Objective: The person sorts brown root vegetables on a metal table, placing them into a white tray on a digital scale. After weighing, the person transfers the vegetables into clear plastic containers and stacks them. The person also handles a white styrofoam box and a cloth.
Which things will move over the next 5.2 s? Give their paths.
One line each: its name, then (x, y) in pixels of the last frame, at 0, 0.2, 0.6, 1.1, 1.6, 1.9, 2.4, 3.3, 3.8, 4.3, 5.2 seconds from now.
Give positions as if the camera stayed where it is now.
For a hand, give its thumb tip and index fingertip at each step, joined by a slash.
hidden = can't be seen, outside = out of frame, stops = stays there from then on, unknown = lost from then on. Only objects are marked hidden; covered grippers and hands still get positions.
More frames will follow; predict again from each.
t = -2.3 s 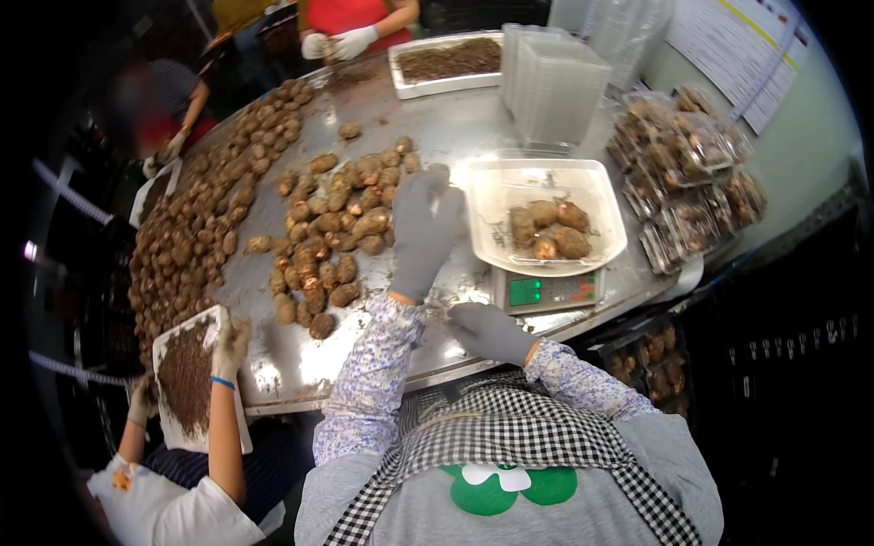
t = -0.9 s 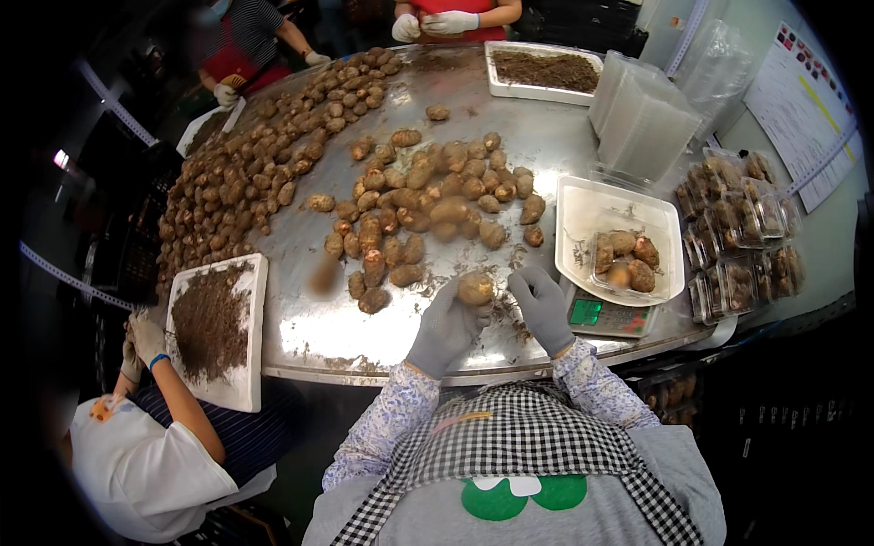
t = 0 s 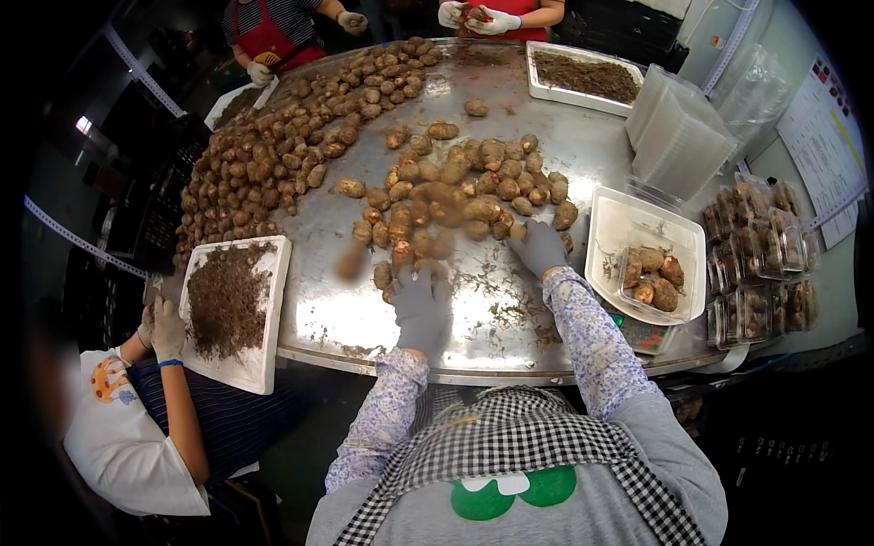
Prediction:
small brown taro root: (519, 232) (507, 253) (503, 285) (420, 267) hidden hidden hidden hidden hidden hidden hidden
knobbly oblong taro root: hidden hidden hidden (493, 201) (509, 247) (524, 262) stops
long brown taro root: hidden hidden hidden hidden hidden hidden hidden hidden (475, 204) (478, 250) (494, 245)
left hand: (437, 286)/(430, 275) (457, 286)/(455, 275) (485, 274)/(506, 266) (451, 297)/(452, 286) (471, 254)/(462, 232) (487, 237)/(471, 213) (485, 293)/(466, 255) (449, 224)/(450, 201) (460, 216)/(461, 199) (464, 247)/(483, 237) (441, 230)/(448, 205)
right hand: (510, 241)/(526, 227) (504, 264)/(511, 244) (508, 300)/(509, 265) (497, 219)/(490, 194) (509, 264)/(515, 234) (529, 273)/(536, 251) (497, 278)/(478, 253) (496, 298)/(491, 292) (512, 280)/(508, 279) (508, 251)/(502, 253) (507, 272)/(514, 247)

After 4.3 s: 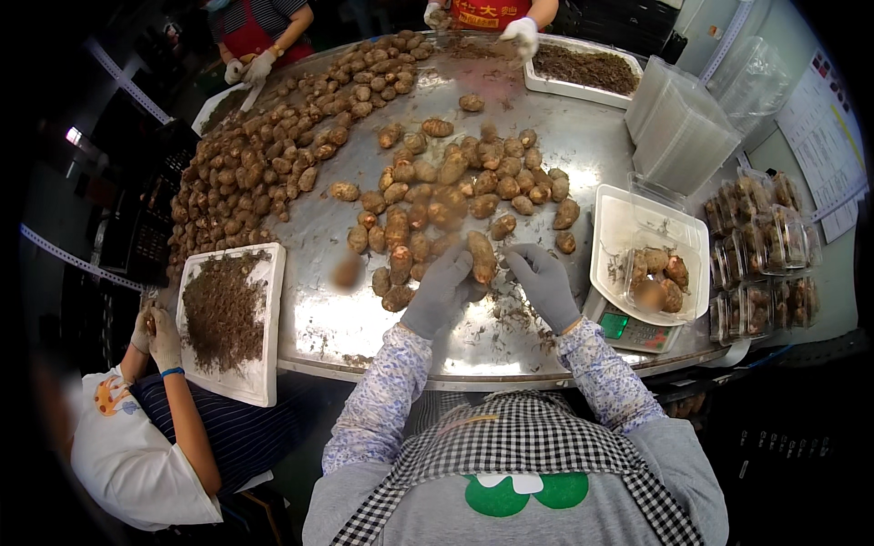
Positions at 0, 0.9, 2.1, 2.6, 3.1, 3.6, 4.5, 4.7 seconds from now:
tapered brown taro root: hidden hidden (483, 269) (508, 288) stops
large pale-tipped taro root: hidden hidden hidden hidden (361, 235) (450, 253) (502, 279) (510, 273)
left hand: (467, 254)/(486, 241) (441, 231)/(447, 206) (490, 283)/(479, 257) (481, 271)/(472, 249) (367, 246)/(354, 228) (455, 275)/(441, 236) (473, 270)/(503, 258) (483, 272)/(509, 259)
right hand: (512, 256)/(505, 257) (510, 275)/(516, 249) (508, 276)/(507, 255) (531, 272)/(536, 273) (522, 280)/(519, 268) (493, 273)/(491, 251) (549, 283)/(545, 273) (549, 296)/(545, 288)

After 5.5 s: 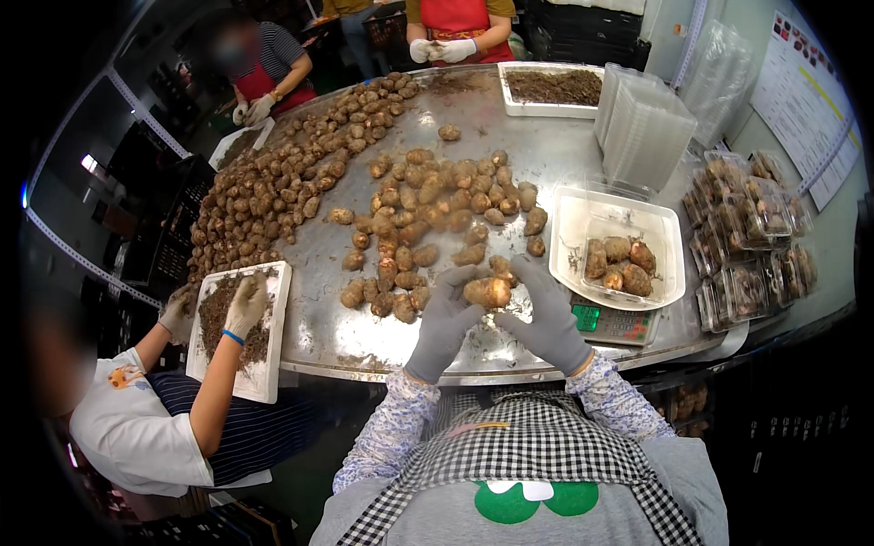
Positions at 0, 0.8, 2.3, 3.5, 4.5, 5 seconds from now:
large pale-tipped taro root: (488, 292) (621, 256) stops
small oval taro root: hidden hidden hidden hidden (435, 261) (447, 248)
left hand: (484, 310)/(477, 267) (440, 309)/(445, 302) (382, 222)/(373, 217) (416, 200)/(422, 192) (436, 265)/(435, 250) (396, 213)/(394, 199)
right hand: (501, 315)/(515, 260) (670, 260)/(682, 243) (541, 346)/(537, 336) (534, 358)/(532, 350) (524, 356)/(529, 358) (540, 373)/(545, 373)

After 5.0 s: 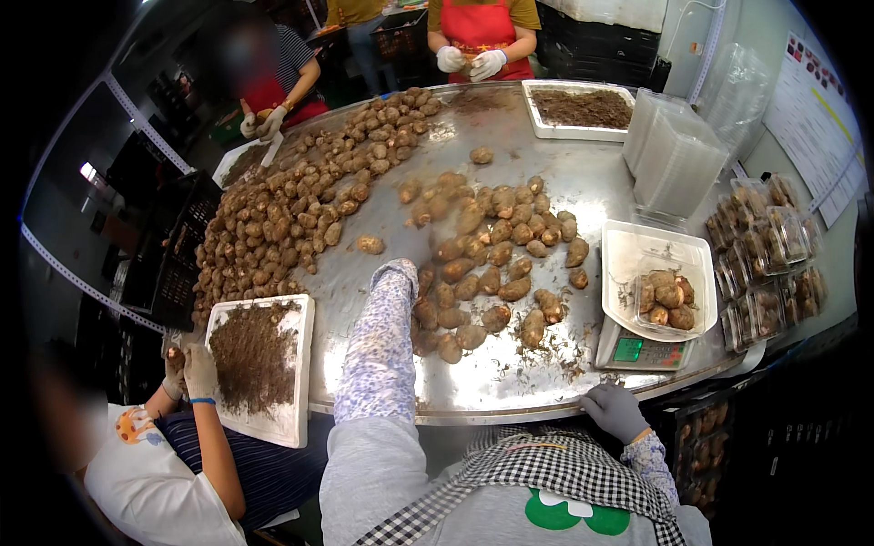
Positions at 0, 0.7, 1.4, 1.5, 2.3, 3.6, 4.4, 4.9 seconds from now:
oval brown taro root: hidden (471, 266) (556, 346) (556, 349) (580, 365) (663, 280) (656, 270) (656, 270)
left hand: (429, 242)/(424, 227) (475, 280)/(475, 251) (546, 346)/(553, 331) (547, 350)/(553, 336) (583, 362)/(577, 341) (515, 273)/(513, 275) (529, 225)/(524, 212) (585, 261)/(586, 249)
right hand: (585, 404)/(588, 403) (572, 391)/(574, 391) (557, 362)/(563, 330) (556, 366)/(561, 334) (581, 386)/(587, 352) (674, 292)/(672, 266) (698, 304)/(701, 289) (696, 339)/(698, 327)

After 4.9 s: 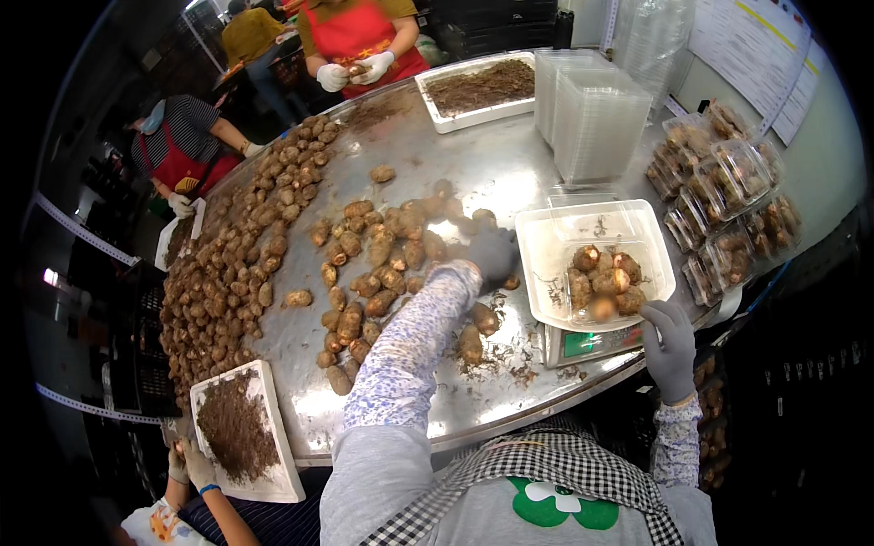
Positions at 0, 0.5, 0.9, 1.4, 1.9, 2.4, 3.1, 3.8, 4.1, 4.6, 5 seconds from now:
plump muddy taro root: hidden hidden hidden (466, 334) (478, 395) (489, 403) (459, 402) (456, 396) (459, 404) (457, 408) (453, 408)
left hand: (512, 256)/(512, 241) (449, 238)/(438, 230) (439, 255)/(428, 235) (475, 345)/(449, 316) (485, 398)/(460, 363) (493, 417)/(477, 383) (471, 402)/(458, 376) (469, 407)/(447, 377) (470, 416)/(453, 383) (464, 420)/(454, 386) (459, 417)/(447, 388)
right hand: (650, 323)/(649, 310) (638, 343)/(635, 333) (631, 354)/(628, 345) (531, 367)/(523, 336) (490, 388)/(481, 374) (479, 369)/(493, 370) (473, 389)/(469, 381) (475, 394)/(487, 384) (482, 400)/(493, 392) (478, 392)/(486, 393) (474, 397)/(468, 384)

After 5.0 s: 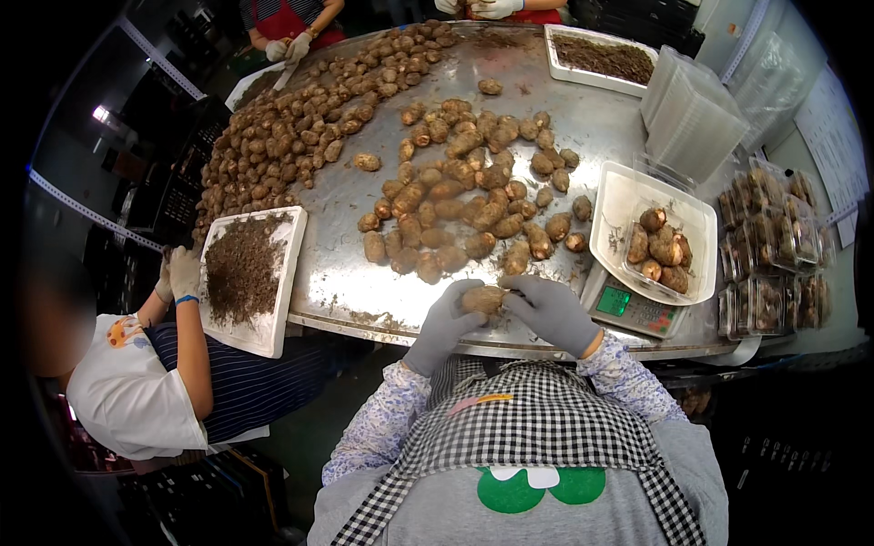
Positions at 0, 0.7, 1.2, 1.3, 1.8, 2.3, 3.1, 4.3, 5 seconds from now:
plump muddy taro root: (485, 300) (494, 320) (484, 278) stops
large brown taro root: hidden hidden hidden hidden (371, 245) (435, 275) (528, 308) (692, 259) (692, 259)
left hand: (485, 315)/(483, 286) (498, 335)/(490, 302) (487, 294)/(472, 268) (468, 285)/(451, 263) (372, 242)/(372, 237) (422, 270)/(455, 268) (507, 292)/(518, 291) (447, 304)/(449, 305) (449, 308)/(450, 308)
right hand: (508, 300)/(505, 288) (514, 307)/(516, 311) (528, 300)/(522, 279) (534, 301)/(530, 280) (524, 321)/(520, 311) (493, 293)/(495, 280) (531, 323)/(532, 286) (714, 305)/(716, 302) (715, 299)/(722, 292)

